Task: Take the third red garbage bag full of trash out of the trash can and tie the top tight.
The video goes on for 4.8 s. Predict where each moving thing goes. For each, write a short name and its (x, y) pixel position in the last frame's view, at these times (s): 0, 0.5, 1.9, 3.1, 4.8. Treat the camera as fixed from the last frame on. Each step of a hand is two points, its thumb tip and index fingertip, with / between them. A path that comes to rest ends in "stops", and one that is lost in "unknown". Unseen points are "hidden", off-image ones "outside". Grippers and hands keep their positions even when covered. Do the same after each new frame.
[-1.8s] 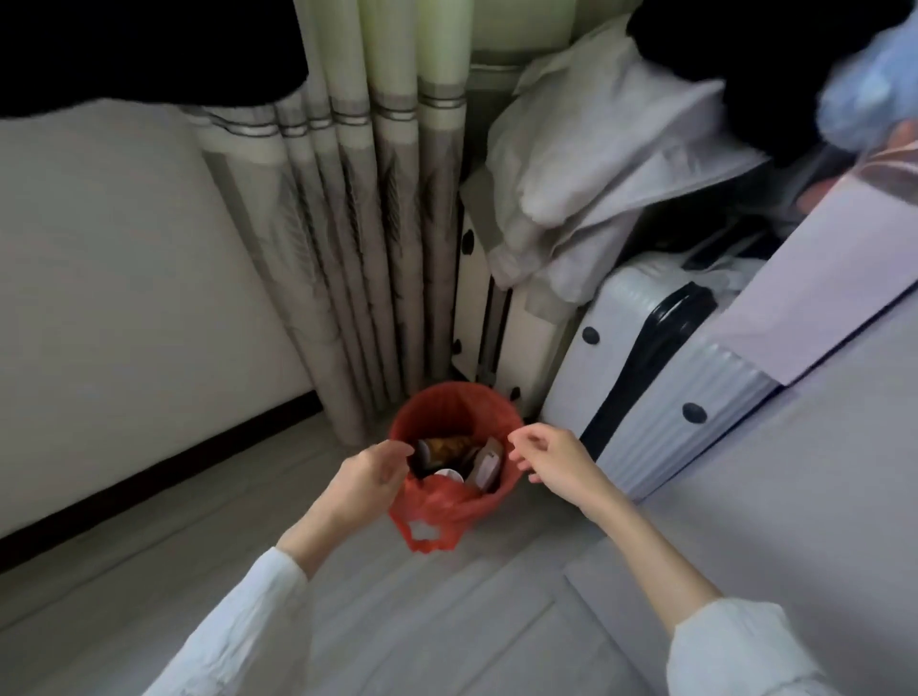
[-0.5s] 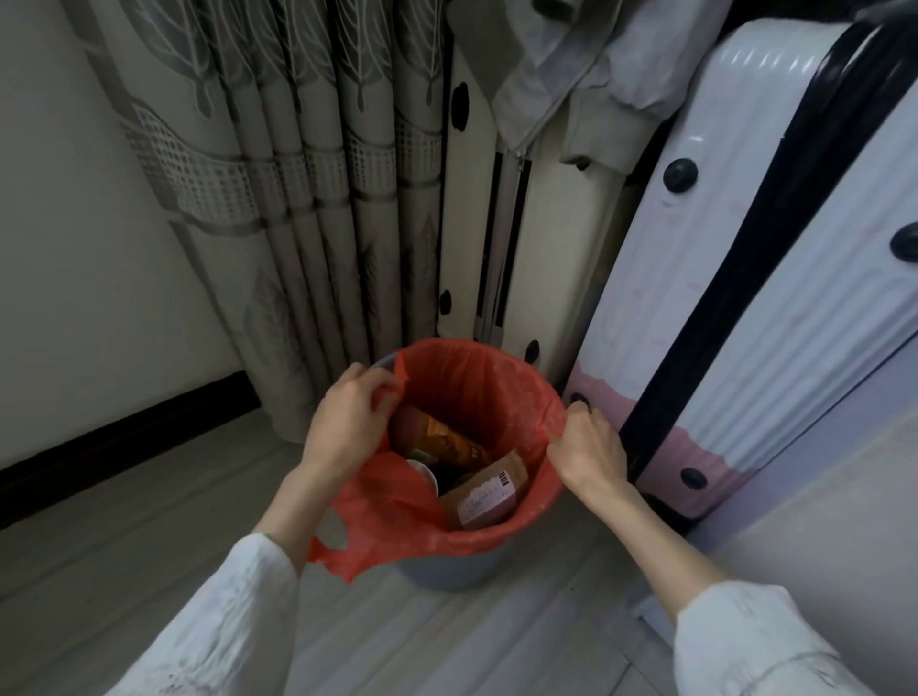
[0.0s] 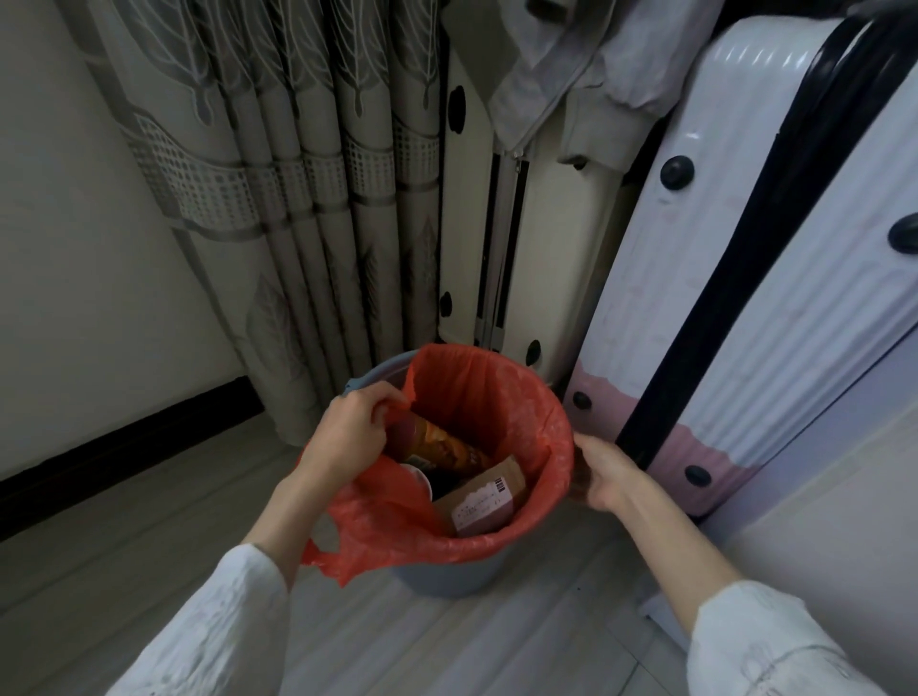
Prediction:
red plastic garbage bag: (452, 464) (448, 465) (435, 425) (456, 389) (281, 523)
left hand: (378, 403)/(407, 398) (388, 405)/(406, 393) (409, 421)/(376, 413) (398, 435)/(396, 394) (145, 418)/(182, 406)
right hand: (556, 428)/(542, 446) (557, 415)/(560, 409) (524, 405)/(513, 394) (491, 353)/(474, 340) (278, 431)/(277, 411)

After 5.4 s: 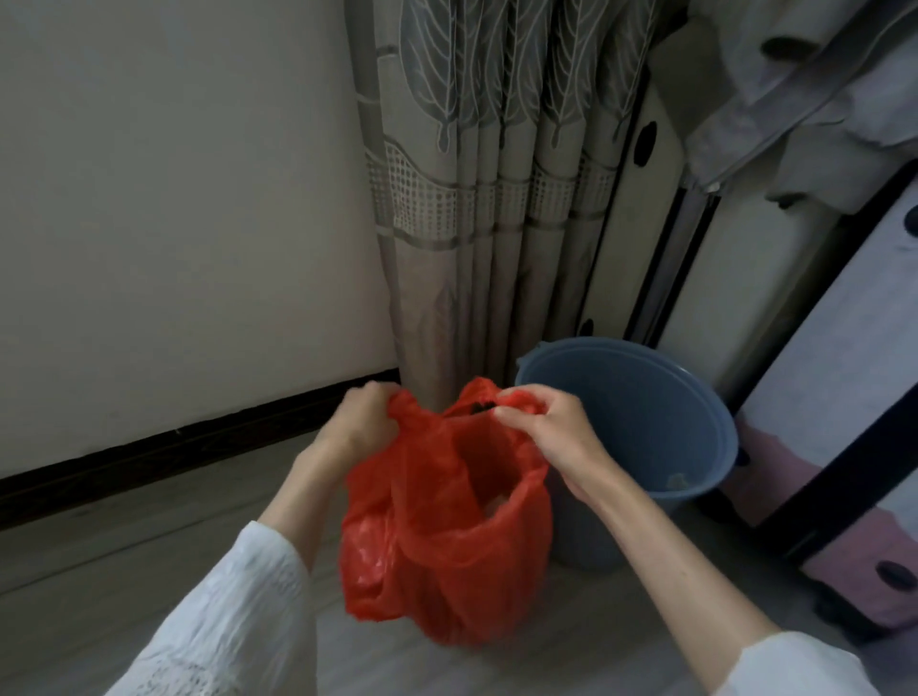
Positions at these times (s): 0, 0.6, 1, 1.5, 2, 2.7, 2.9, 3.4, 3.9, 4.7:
red plastic garbage bag: (450, 519) (459, 503) (463, 505) (447, 531) (455, 541) (465, 539) (459, 541) (438, 562) (424, 576) (425, 606)
left hand: (385, 415)/(409, 398) (390, 328)/(391, 288) (413, 299)/(410, 247) (479, 329)/(489, 299) (467, 394)/(475, 383) (485, 471)/(490, 395) (463, 446)/(470, 440) (451, 397)/(455, 420) (324, 494)/(327, 486) (365, 537)/(370, 524)
right hand: (494, 413)/(493, 396) (545, 333)/(536, 333) (489, 361)/(539, 285) (420, 403)/(405, 399) (480, 358)/(490, 417) (493, 397)/(492, 408) (496, 443)/(490, 432) (455, 431)/(463, 419) (535, 527)/(528, 554) (437, 597)/(450, 580)

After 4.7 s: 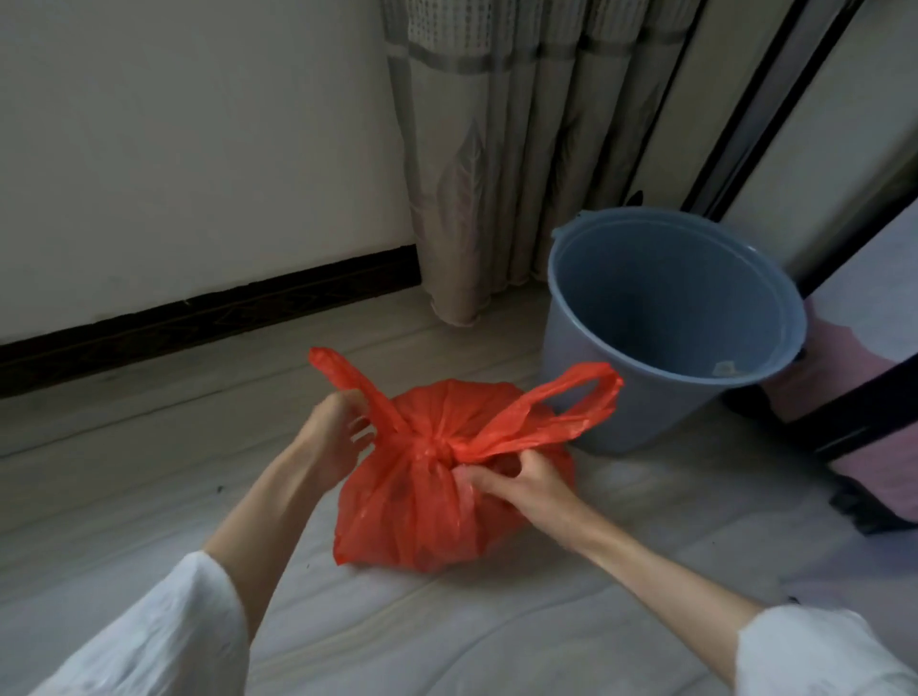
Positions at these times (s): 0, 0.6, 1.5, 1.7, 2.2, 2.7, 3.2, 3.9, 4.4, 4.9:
red plastic garbage bag: (438, 481) (444, 500) (436, 540) (422, 544) (426, 533) (459, 511) (483, 529) (478, 540) (467, 530) (474, 532)
left hand: (376, 415)/(381, 402) (380, 379)/(396, 406) (394, 378)/(389, 388) (412, 358)/(405, 366) (421, 413)/(413, 417) (427, 394)/(401, 439) (466, 468)/(480, 460) (492, 455)/(491, 452) (485, 446)/(484, 445) (484, 452)/(489, 451)
right hand: (451, 473)/(464, 458) (484, 413)/(490, 451) (421, 427)/(430, 411) (371, 475)/(380, 464) (425, 410)/(429, 464) (478, 404)/(474, 447) (478, 470)/(481, 473) (495, 451)/(497, 453) (495, 434)/(489, 422) (502, 451)/(499, 419)

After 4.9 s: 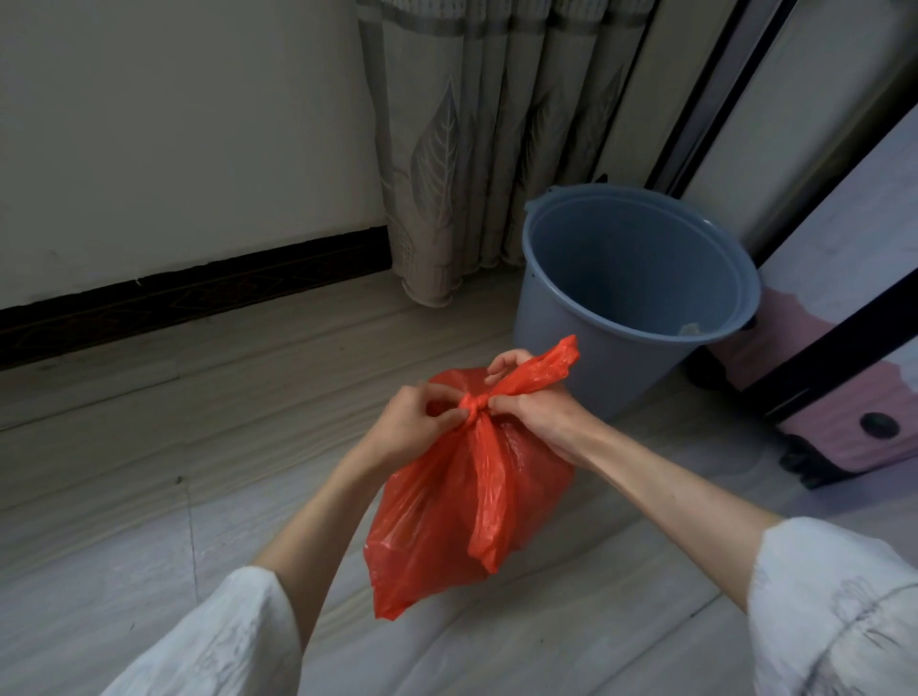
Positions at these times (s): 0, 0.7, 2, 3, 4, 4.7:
red plastic garbage bag: (459, 491) (451, 474) hidden hidden hidden hidden
left hand: (467, 413)/(473, 413) (432, 393)/(432, 385) unknown
right hand: (485, 411)/(483, 378) (475, 395)/(480, 399) unknown

